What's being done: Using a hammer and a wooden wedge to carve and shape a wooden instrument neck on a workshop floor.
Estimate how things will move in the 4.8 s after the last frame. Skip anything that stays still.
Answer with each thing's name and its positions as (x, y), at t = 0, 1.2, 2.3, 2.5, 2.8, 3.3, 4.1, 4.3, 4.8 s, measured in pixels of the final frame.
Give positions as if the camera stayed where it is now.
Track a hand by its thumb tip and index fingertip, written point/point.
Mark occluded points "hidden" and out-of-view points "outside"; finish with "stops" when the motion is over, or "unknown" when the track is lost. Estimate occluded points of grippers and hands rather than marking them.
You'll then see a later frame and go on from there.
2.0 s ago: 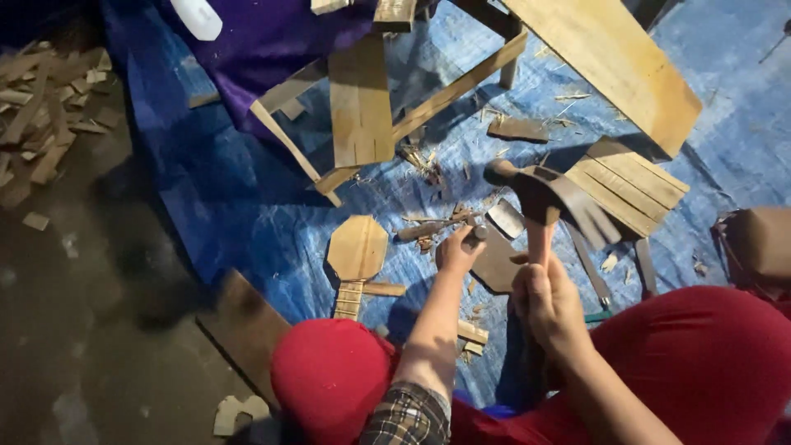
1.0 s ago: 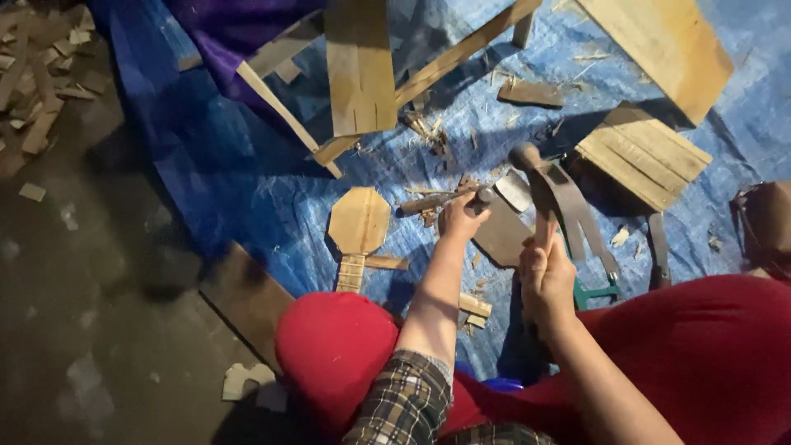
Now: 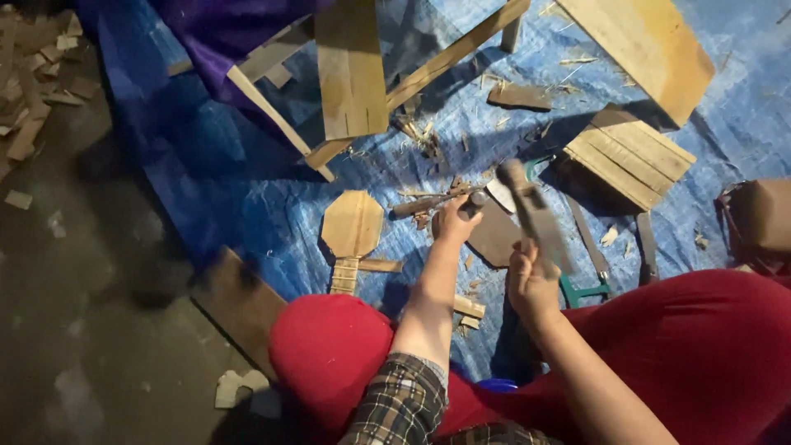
claw hammer: (530, 235) (556, 228) (598, 244) (595, 249) (603, 259) (593, 256) (490, 234) (515, 231) (507, 229)
chisel with dark round-ended handle: (472, 204) (507, 231) (480, 198) (464, 202) (442, 207) (452, 210) (459, 211) (463, 205) (463, 203)
left hand: (483, 212)/(471, 195) (510, 232)/(508, 227) (486, 211)/(486, 198) (474, 213)/(467, 204) (459, 214)/(448, 211) (463, 218)/(460, 209) (473, 219)/(469, 209) (474, 215)/(463, 198) (476, 216)/(461, 197)
right hand: (515, 248)/(525, 223) (549, 244)/(519, 257) (588, 275)/(556, 269) (585, 278)/(554, 273) (595, 281)/(558, 273) (582, 276)/(549, 274) (487, 251)/(494, 260) (511, 253)/(507, 232) (501, 246)/(500, 251)

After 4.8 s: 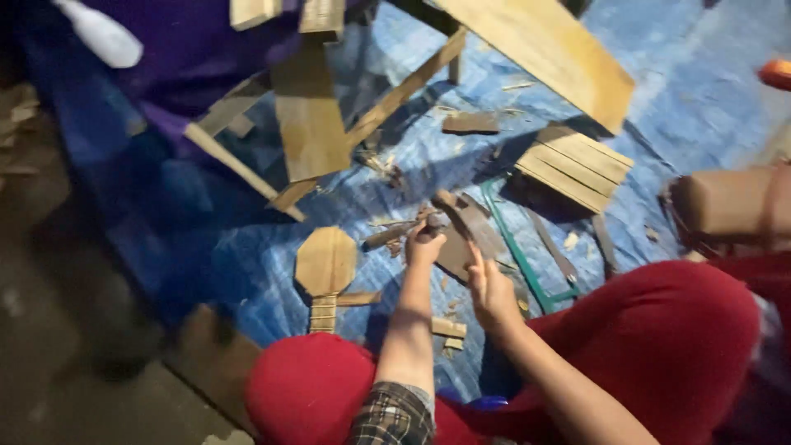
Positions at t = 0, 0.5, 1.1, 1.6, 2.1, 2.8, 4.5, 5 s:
claw hammer: (473, 245) (467, 252) (461, 246) (522, 249) (707, 247) (718, 244) hidden hidden
chisel with dark round-ended handle: (433, 225) (431, 227) (430, 225) (430, 222) (429, 225) (430, 225) (476, 241) (462, 229)
left hand: (446, 235)/(430, 220) (448, 228)/(433, 217) (441, 236)/(436, 229) (447, 227)/(438, 216) (444, 234)/(445, 219) (442, 231)/(443, 218) (481, 244)/(480, 240) (469, 236)/(460, 228)
right hand: (469, 262)/(470, 266) (461, 266)/(466, 271) (458, 260)/(463, 270) (516, 238)/(498, 249) (728, 206)/(714, 214) (736, 214)/(716, 213) unknown

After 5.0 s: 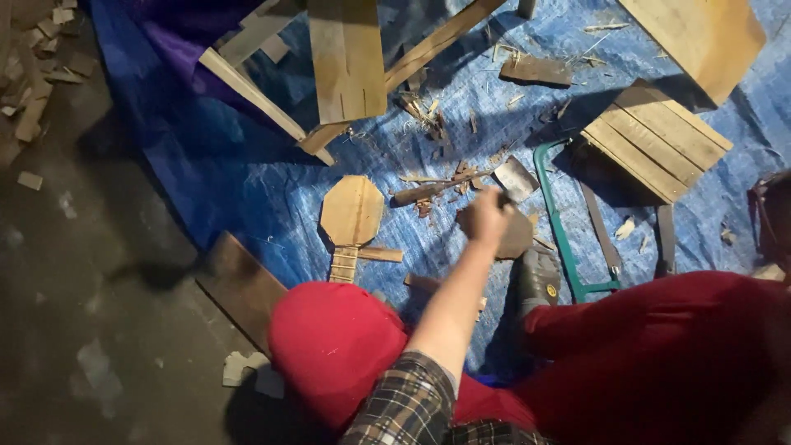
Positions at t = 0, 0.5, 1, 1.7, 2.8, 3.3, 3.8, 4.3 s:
claw hammer: hidden hidden hidden (559, 244) (510, 235) (510, 230) (524, 223) (551, 223)
chisel with dark round-ended handle: (501, 203) (443, 184) (451, 189) (463, 193) (469, 192) (466, 194) (497, 207) (489, 226)
left hand: (508, 211)/(498, 201) (466, 191)/(462, 186) (467, 199)/(465, 188) (473, 208)/(471, 196) (476, 206)/(473, 189) (474, 207)/(473, 197) (498, 215)/(493, 203) (516, 227)/(515, 233)

